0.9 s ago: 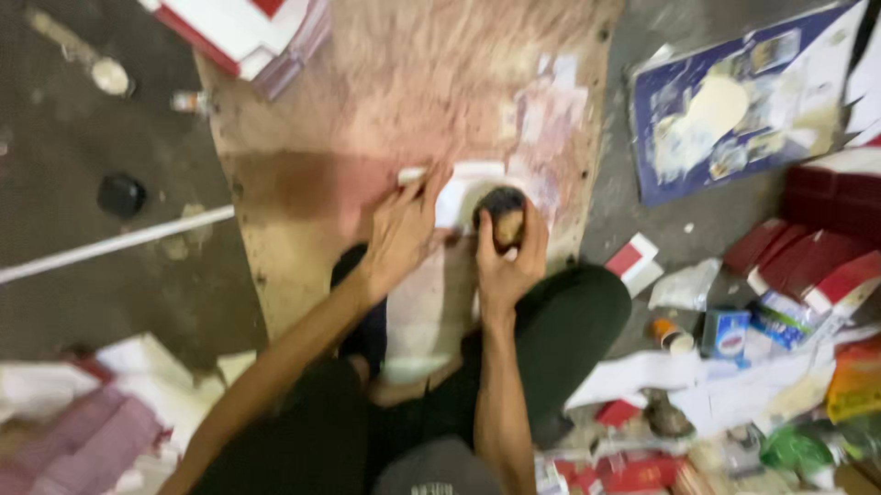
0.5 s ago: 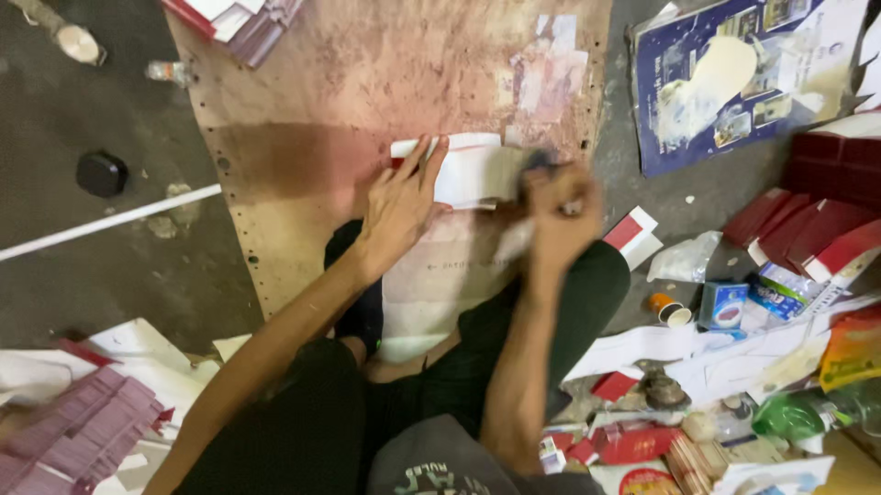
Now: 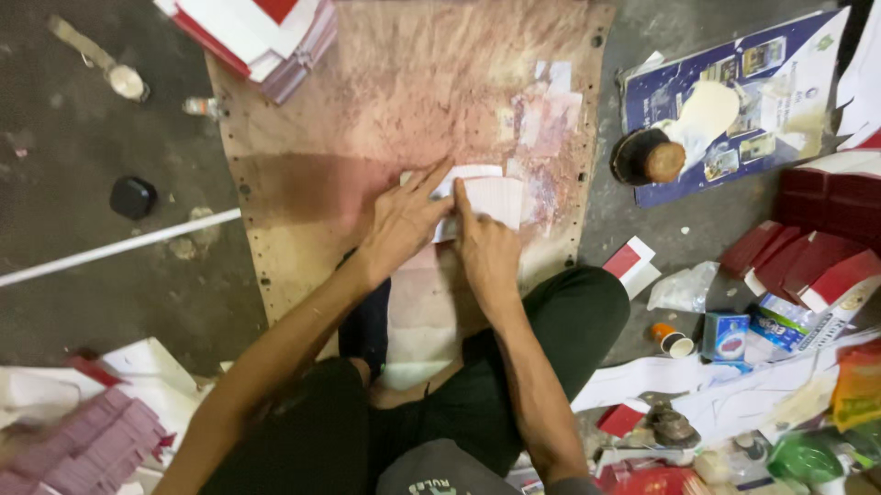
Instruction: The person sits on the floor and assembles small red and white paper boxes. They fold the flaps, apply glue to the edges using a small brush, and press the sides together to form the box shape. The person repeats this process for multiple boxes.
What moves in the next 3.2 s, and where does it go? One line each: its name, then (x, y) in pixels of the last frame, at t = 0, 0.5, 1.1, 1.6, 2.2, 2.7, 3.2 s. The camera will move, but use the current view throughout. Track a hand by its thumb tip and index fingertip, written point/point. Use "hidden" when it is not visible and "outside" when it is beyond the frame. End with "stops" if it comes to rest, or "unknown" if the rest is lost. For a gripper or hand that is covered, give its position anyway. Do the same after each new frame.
flattened red and white paper box: (468, 201) (467, 208) (468, 211) (454, 217) (392, 267) (411, 242) (371, 216)
left hand: (442, 213)/(443, 206) (446, 216)/(468, 169) (450, 205)/(475, 168) (430, 230)/(434, 203) (379, 289)/(386, 254) (385, 263)/(385, 234) (360, 255)/(360, 221)
right hand: (472, 233)/(466, 181) (445, 269)/(489, 223) (460, 265)/(525, 230) (444, 275)/(469, 255) (424, 284)/(426, 261) (420, 257)/(429, 237) (417, 274)/(427, 248)

